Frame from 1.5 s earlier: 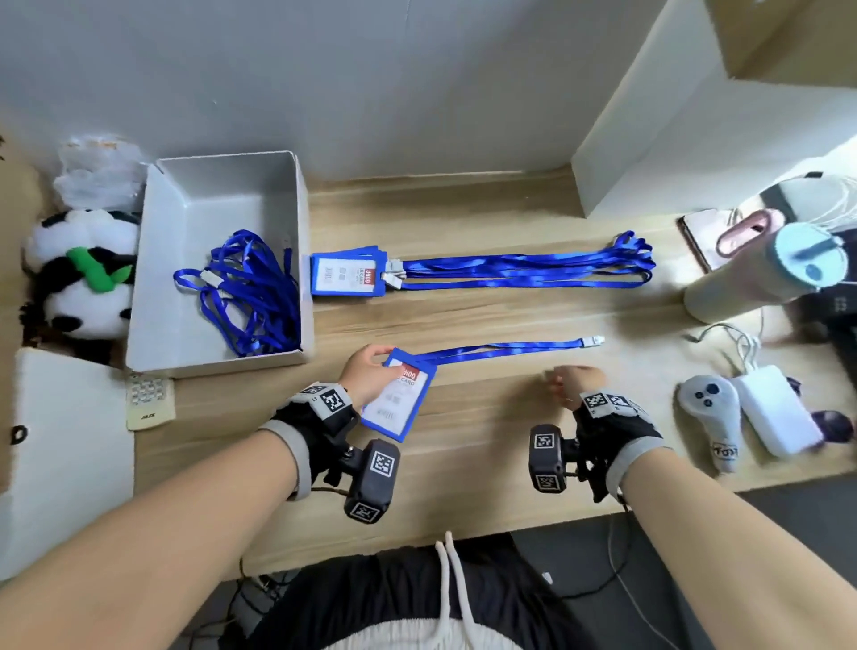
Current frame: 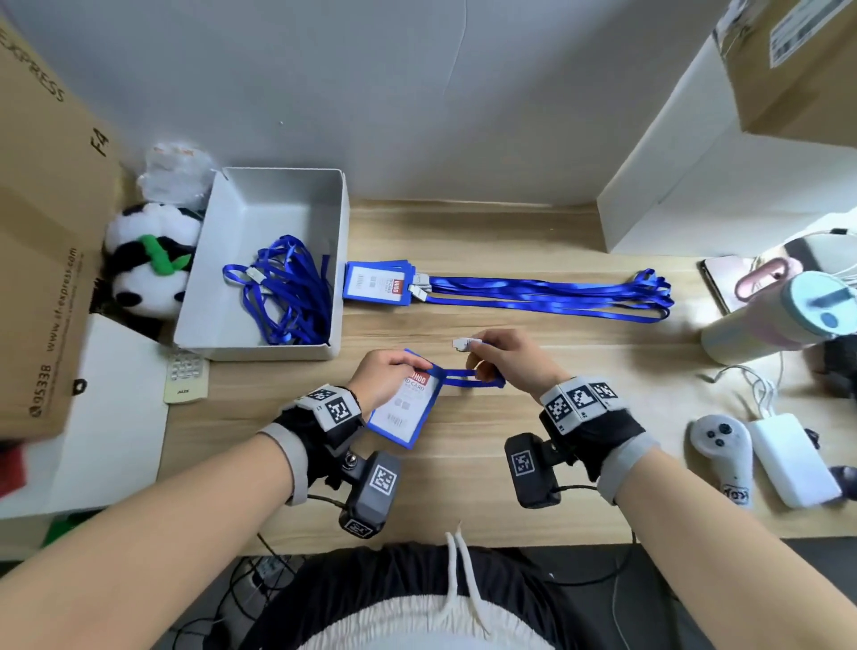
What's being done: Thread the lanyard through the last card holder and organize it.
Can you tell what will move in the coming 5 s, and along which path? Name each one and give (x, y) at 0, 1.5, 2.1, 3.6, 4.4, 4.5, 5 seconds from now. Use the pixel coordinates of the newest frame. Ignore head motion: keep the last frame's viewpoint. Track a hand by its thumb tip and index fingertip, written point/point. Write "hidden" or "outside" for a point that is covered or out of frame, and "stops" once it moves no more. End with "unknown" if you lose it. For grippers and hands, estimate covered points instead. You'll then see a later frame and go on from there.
blue card holder: (406, 401) (412, 397) (407, 400) (397, 393) (429, 363) (434, 361) (419, 331)
blue lanyard with white clip: (475, 379) (463, 383) (466, 382) (463, 383) (470, 381) (471, 381) (447, 384)
left hand: (409, 372)/(430, 371) (435, 353)/(444, 366) (425, 368)/(436, 363) (414, 363)/(418, 358) (403, 366)/(404, 359) (404, 365)/(405, 361) (385, 333)/(393, 335)
right hand: (471, 342)/(463, 353) (443, 341)/(443, 343) (448, 340)/(447, 340) (434, 352)/(432, 365) (463, 323)/(464, 342) (468, 321)/(469, 339) (469, 347)/(473, 355)

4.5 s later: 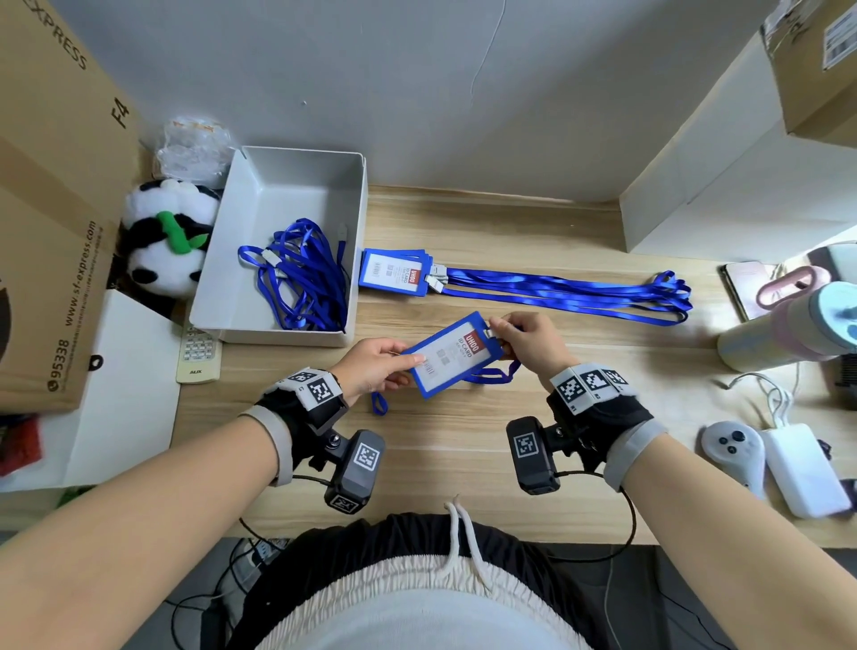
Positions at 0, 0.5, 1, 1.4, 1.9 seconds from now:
blue card holder: (453, 354) (440, 322) (432, 263) (404, 260) (396, 271)
blue lanyard with white clip: (489, 375) (465, 378) (563, 321) (558, 320) (556, 304)
left hand: (423, 356)/(423, 352) (406, 323)/(414, 325) (409, 259)/(420, 271) (392, 275)/(394, 272) (394, 283)/(398, 288)
right hand: (490, 316)/(490, 334) (490, 342)/(494, 350) (610, 340)/(598, 349) (639, 345)/(622, 350) (662, 304)/(659, 294)

